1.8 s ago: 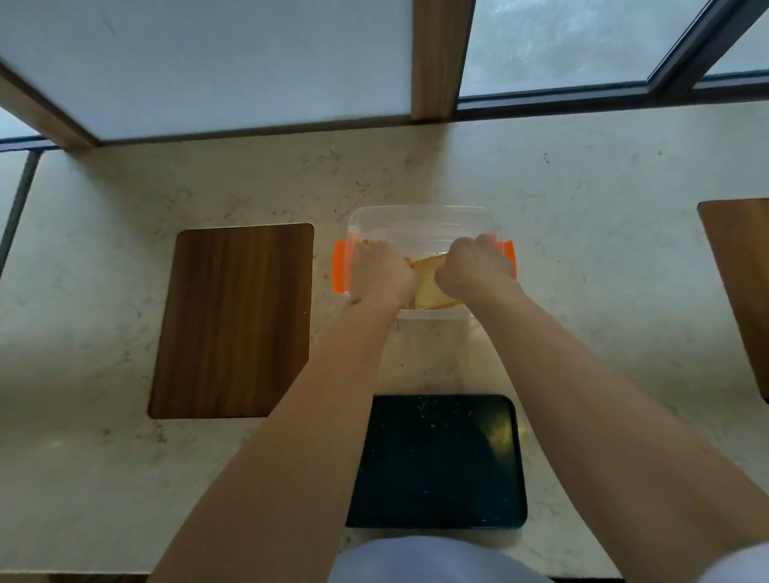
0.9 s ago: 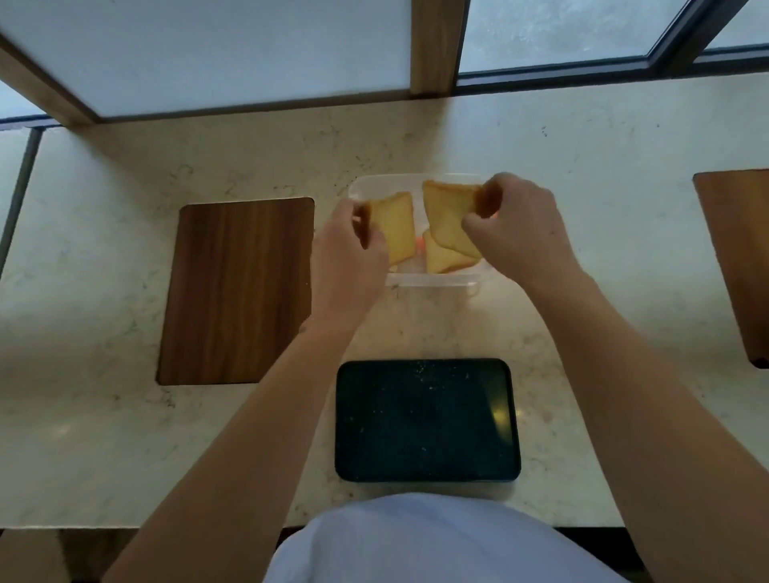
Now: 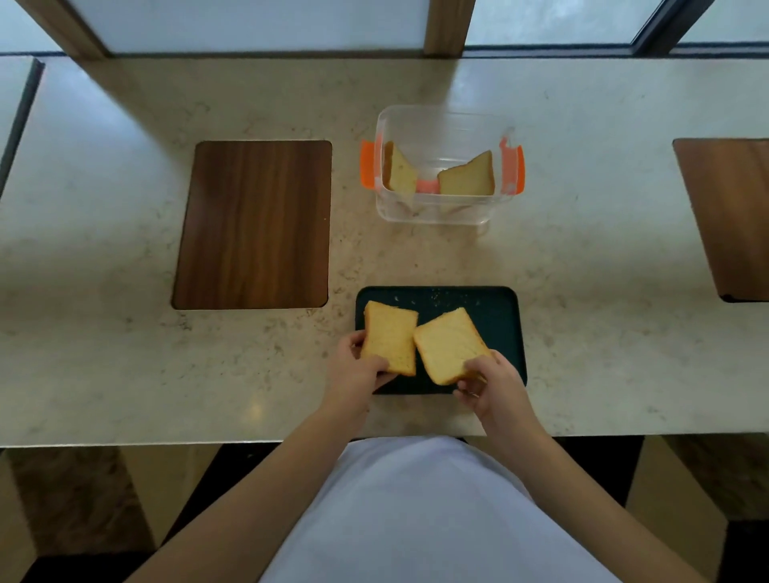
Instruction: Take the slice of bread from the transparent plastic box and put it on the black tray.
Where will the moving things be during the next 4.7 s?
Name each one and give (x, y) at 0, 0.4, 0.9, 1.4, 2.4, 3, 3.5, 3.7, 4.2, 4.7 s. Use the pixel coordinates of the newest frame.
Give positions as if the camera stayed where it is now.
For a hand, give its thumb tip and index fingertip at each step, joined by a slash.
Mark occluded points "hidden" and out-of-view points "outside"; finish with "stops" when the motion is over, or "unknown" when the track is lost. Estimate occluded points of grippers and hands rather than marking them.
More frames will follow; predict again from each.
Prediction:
slice of bread: (390, 338) (388, 340) (386, 340) (368, 333) (381, 310) stops
slice of bread: (452, 346) (452, 345) (452, 342) (422, 326) (417, 340) stops
slice of bread: (400, 175) (400, 175) (400, 175) (400, 175) hidden hidden (435, 151) (443, 185) (420, 232) (446, 363)
slice of bread: (466, 180) (466, 180) (466, 180) (466, 180) (462, 176) (458, 166) (448, 167) (466, 172) (529, 188) (492, 360)
left hand: (386, 362)/(369, 333) (368, 346)/(365, 343) (364, 345)/(355, 338) (356, 356)/(352, 351) (433, 137)/(412, 141) (417, 165)/(413, 156) (441, 160)/(417, 146) (422, 160)/(417, 142) (411, 246)/(403, 227) (472, 404)/(444, 366)
right hand: (466, 365)/(470, 364) (468, 359)/(469, 359) (467, 354)/(463, 354) (433, 345)/(430, 335) (465, 145)/(468, 146) (458, 162)/(465, 166) (450, 166)/(455, 172) (454, 176)/(448, 177) (539, 211)/(528, 193) (496, 381)/(480, 354)

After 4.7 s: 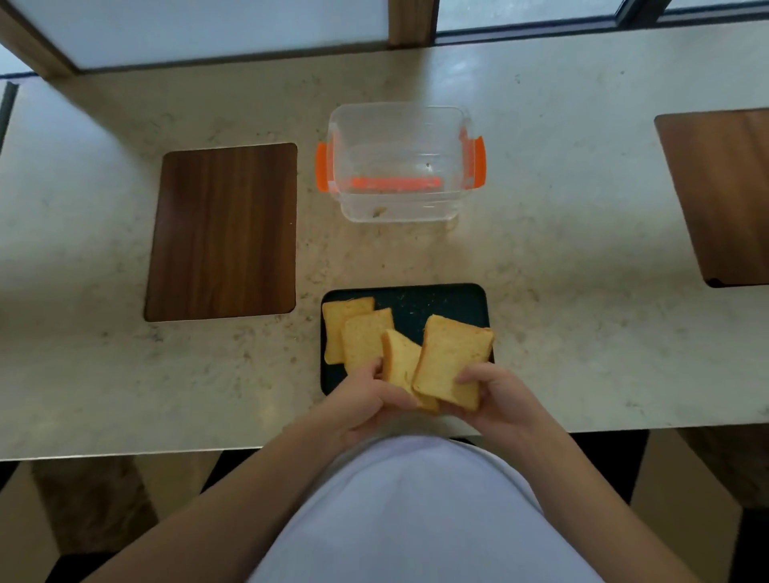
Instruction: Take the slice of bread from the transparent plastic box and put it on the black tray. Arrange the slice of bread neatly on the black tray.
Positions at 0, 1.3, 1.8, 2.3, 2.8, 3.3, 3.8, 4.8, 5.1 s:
slice of bread: (405, 367) (380, 329) (354, 337) (355, 343) (355, 343) (355, 343) (355, 343) (359, 342) (385, 335)
slice of bread: (453, 361) (433, 316) (449, 315) (444, 323) (450, 322) (453, 309) stops
left hand: (423, 409)/(406, 369) (395, 322)/(377, 292) (399, 323)/(400, 304) (421, 335)/(414, 319) (441, 338)/(427, 334) (438, 323)/(439, 331) (437, 318)/(429, 313) (350, 355)/(330, 346) (363, 333)/(357, 330)
right hand: (451, 384)/(439, 356) (438, 323)/(437, 315) (449, 327)/(454, 313) (474, 337)/(484, 322) (473, 339)/(479, 320) (474, 326)/(481, 311) (471, 322)/(481, 306) (382, 328)/(384, 307) (397, 318)/(397, 314)

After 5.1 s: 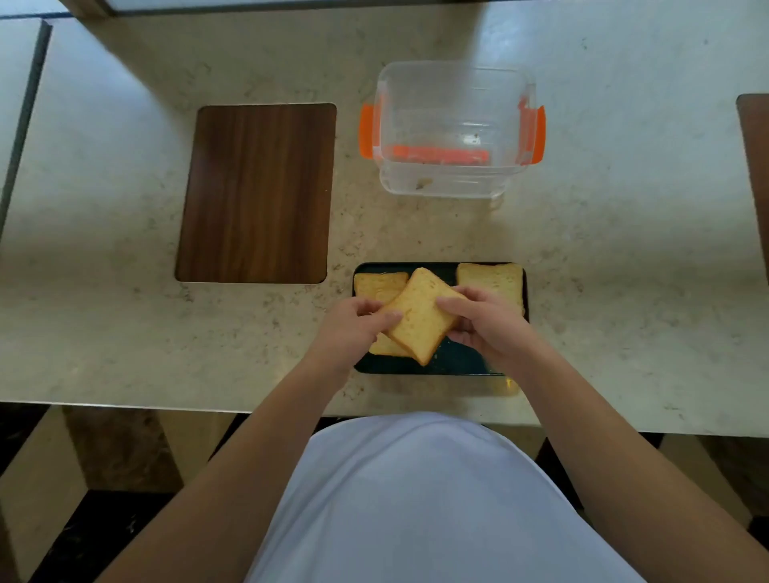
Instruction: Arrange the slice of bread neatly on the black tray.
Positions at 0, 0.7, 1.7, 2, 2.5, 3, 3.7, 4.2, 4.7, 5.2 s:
slice of bread: (388, 344) (388, 344) (388, 344) (388, 344) (388, 344) (388, 344) (388, 344) (398, 325) (447, 319) (492, 323)
slice of bread: (422, 315) (499, 318) (493, 344) (490, 347) (490, 346) (491, 344) (494, 346) (479, 360) stops
left hand: (399, 311)/(391, 308) (466, 330)/(466, 334) (473, 356)/(452, 327) (464, 376)/(455, 340) (465, 366)/(456, 347) (479, 358)/(460, 320) (477, 329)/(451, 298) (366, 339)/(356, 331) (418, 342)/(416, 333) (391, 334)/(391, 318)
right hand: (435, 299)/(435, 295) (538, 309)/(507, 308) (529, 346)/(529, 331) (504, 377)/(531, 334) (510, 365)/(523, 340) (517, 344)/(531, 321) (520, 332)/(529, 308) (418, 342)/(429, 325) (461, 330)/(463, 320) (518, 316)/(532, 299)

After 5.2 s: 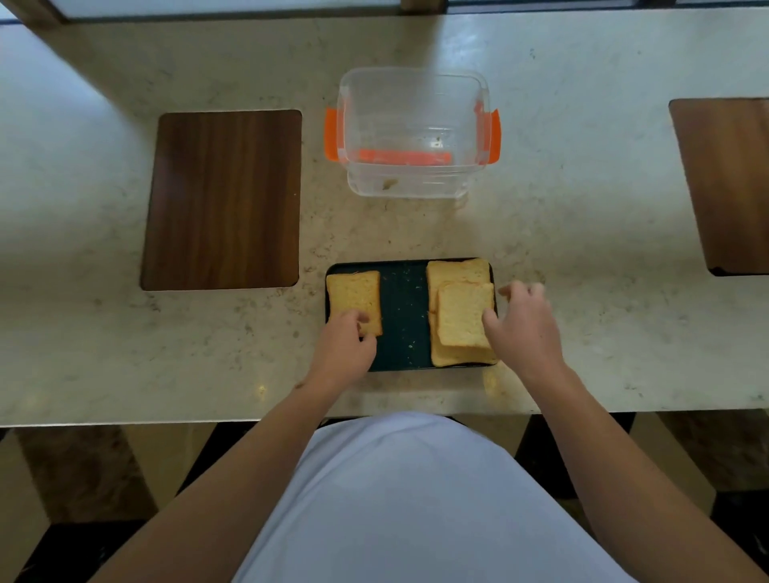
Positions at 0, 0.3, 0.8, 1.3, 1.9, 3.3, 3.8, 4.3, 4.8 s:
slice of bread: (354, 302) (353, 303) (364, 314) (370, 317) (360, 310) (366, 313) (364, 308) (364, 305) (362, 289)
left hand: (367, 331)/(367, 315) (354, 327)/(337, 315) (355, 327)/(336, 316) (359, 322)/(355, 324) (349, 303)/(329, 293) (354, 342)/(357, 276) (326, 316)/(330, 300) (346, 325)/(333, 328) (345, 297)/(342, 303)
right hand: (489, 307)/(501, 291) (375, 306)/(383, 291) (377, 310)/(385, 311) (382, 322)/(388, 322) (386, 318)/(394, 298) (384, 311)/(396, 296) (393, 308)/(403, 293) (388, 312)/(399, 299) (384, 294)/(395, 282)

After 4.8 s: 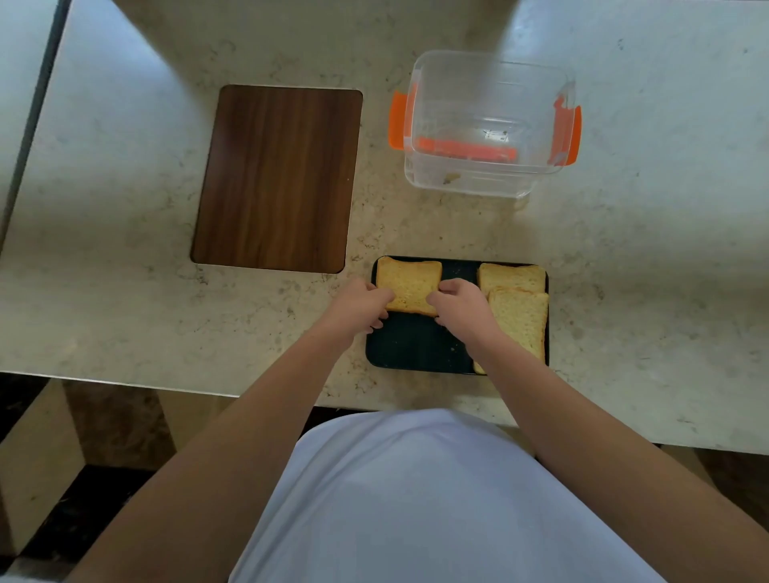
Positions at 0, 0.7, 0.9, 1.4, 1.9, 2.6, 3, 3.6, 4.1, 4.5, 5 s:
slice of bread: (519, 322) (519, 322) (519, 322) (519, 322) (513, 323) (451, 328) (433, 319) (412, 340) (405, 336) stops
left hand: (391, 293)/(387, 297) (417, 336)/(410, 285) (404, 344)/(407, 292) (455, 330)/(447, 303) (496, 340)/(478, 321) (429, 329)/(417, 320) (419, 343)/(418, 336) (384, 335)/(385, 360) (376, 331)/(374, 340) (379, 343)/(364, 349) (375, 340)/(364, 312)
right hand: (430, 293)/(441, 281) (427, 302)/(439, 275) (428, 333)/(426, 291) (471, 320)/(471, 297) (535, 326)/(542, 308) (465, 320)/(471, 290) (455, 326)/(453, 324) (429, 349)/(432, 355) (425, 349)/(435, 342) (427, 348)/(439, 344) (437, 341)/(443, 319)

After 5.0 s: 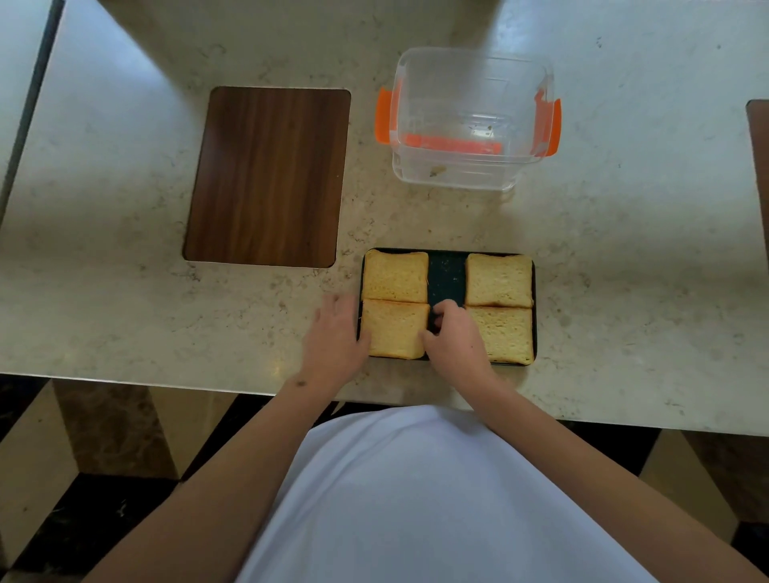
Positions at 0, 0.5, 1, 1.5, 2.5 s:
slice of bread: (502, 334) (502, 334) (502, 334) (502, 334) (535, 340)
left hand: (366, 330)/(354, 304) (394, 345)/(384, 305) (399, 325)/(387, 283) (434, 338)/(429, 295) (477, 297)/(461, 297)
right hand: (426, 330)/(433, 309) (428, 336)/(423, 302) (422, 335)/(415, 292) (464, 344)/(462, 289) (523, 297)/(535, 298)

